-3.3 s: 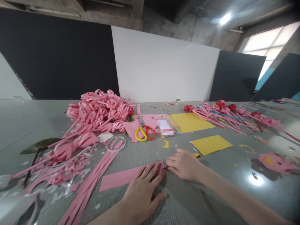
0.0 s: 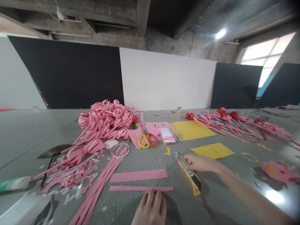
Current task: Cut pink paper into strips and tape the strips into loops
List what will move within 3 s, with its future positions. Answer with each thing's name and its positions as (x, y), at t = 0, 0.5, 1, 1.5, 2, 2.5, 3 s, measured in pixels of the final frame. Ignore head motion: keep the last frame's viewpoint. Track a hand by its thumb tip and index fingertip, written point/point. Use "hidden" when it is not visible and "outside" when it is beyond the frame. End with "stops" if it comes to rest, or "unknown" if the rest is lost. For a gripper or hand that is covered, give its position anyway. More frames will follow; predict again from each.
wide pink paper strip: (139, 176) (139, 176) (152, 163) (156, 168) (157, 163) (152, 172) (119, 141)
narrow pink paper strip: (142, 188) (140, 190) (127, 181) (115, 173) hidden hidden hidden
left hand: (161, 205)/(163, 197) (168, 217)/(161, 200) unknown
right hand: (190, 168)/(188, 167) (173, 172)/(161, 168) (170, 178)/(163, 176) (177, 192)/(171, 188) (172, 183)/(162, 180) (164, 187)/(158, 183) (138, 151)/(141, 142)

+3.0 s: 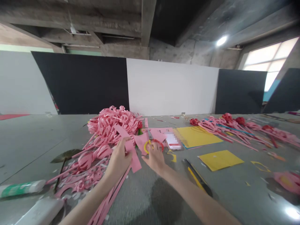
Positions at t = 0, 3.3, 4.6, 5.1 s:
yellow and black utility knife: (198, 178) (193, 173) hidden (128, 159)
wide pink paper strip: (129, 147) (157, 134) stops
thin white tape roll: hidden hidden (150, 160) (182, 166)
right hand: (145, 157)/(148, 147) (199, 180)/(198, 182) (156, 163)/(152, 158) (181, 170)/(177, 171)

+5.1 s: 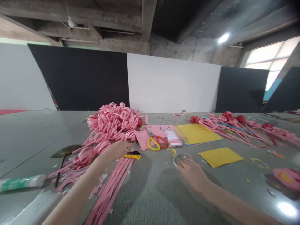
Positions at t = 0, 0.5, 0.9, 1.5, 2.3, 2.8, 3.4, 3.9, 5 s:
narrow pink paper strip: hidden (120, 185) (141, 188) (166, 195) (168, 194) (169, 196) (171, 199) (169, 198) (172, 202)
thin white tape roll: (183, 162) (177, 162) (177, 162) (176, 162) (169, 162) (169, 165) (181, 164) (183, 166) (188, 163)
right hand: (181, 166)/(177, 167) (121, 191)/(122, 171) (148, 202)/(140, 183) (179, 172)/(174, 166) (173, 177)/(168, 177) (171, 181)/(167, 181) (177, 174)/(172, 170) (171, 174)/(169, 178) (169, 172)/(167, 166)

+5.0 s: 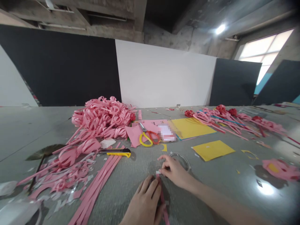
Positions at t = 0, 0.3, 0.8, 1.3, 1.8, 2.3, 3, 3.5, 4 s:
narrow pink paper strip: (163, 201) (163, 201) (163, 200) (163, 201) (163, 201) (156, 202) stops
left hand: (162, 205)/(164, 184) (161, 204)/(164, 184) (161, 204)/(165, 184) (161, 204)/(165, 185) (162, 206)/(164, 186) (153, 178)/(157, 176) (152, 180)/(156, 185) (153, 183)/(155, 188) (154, 183)/(154, 188)
right hand: (160, 169)/(158, 164) (159, 170)/(162, 170) (160, 170)/(162, 171) (160, 170)/(161, 168) (162, 170)/(159, 165) (164, 176)/(157, 168) (161, 180)/(156, 177) (161, 181)/(160, 185) (160, 183)/(161, 188)

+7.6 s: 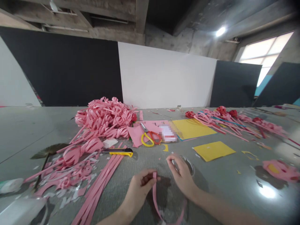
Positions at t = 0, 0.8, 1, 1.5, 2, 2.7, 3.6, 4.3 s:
narrow pink paper strip: (160, 212) (153, 202) (153, 203) (154, 202) (154, 202) (156, 203) (162, 198) (208, 135)
left hand: (158, 177)/(159, 173) (157, 179)/(158, 175) (156, 179)/(158, 174) (157, 180)/(159, 175) (157, 177)/(159, 180) (157, 180)/(160, 185) (149, 166)/(149, 170) (185, 120)/(185, 119)
right hand: (170, 161)/(168, 163) (161, 176)/(159, 163) (161, 175)/(159, 163) (162, 175)/(159, 164) (162, 176)/(159, 165) (161, 178)/(159, 181) (166, 176)/(163, 176) (167, 174)/(158, 166)

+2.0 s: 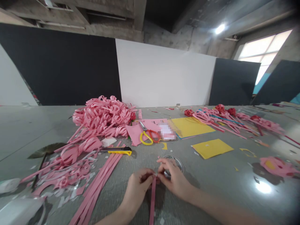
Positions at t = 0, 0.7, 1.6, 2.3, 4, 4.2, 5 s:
narrow pink paper strip: (152, 200) (154, 201) (160, 196) (206, 133) (158, 147) stops
narrow pink paper strip: hidden hidden hidden hidden hidden (105, 179) (122, 180)
left hand: (156, 175)/(157, 178) (155, 178)/(158, 183) (147, 164)/(147, 168) (184, 118)/(183, 117) (128, 147)/(126, 143) (128, 151)/(126, 147) unknown
right hand: (160, 174)/(157, 163) (160, 176)/(158, 179) (164, 174)/(161, 175) (166, 172)/(156, 164) stops

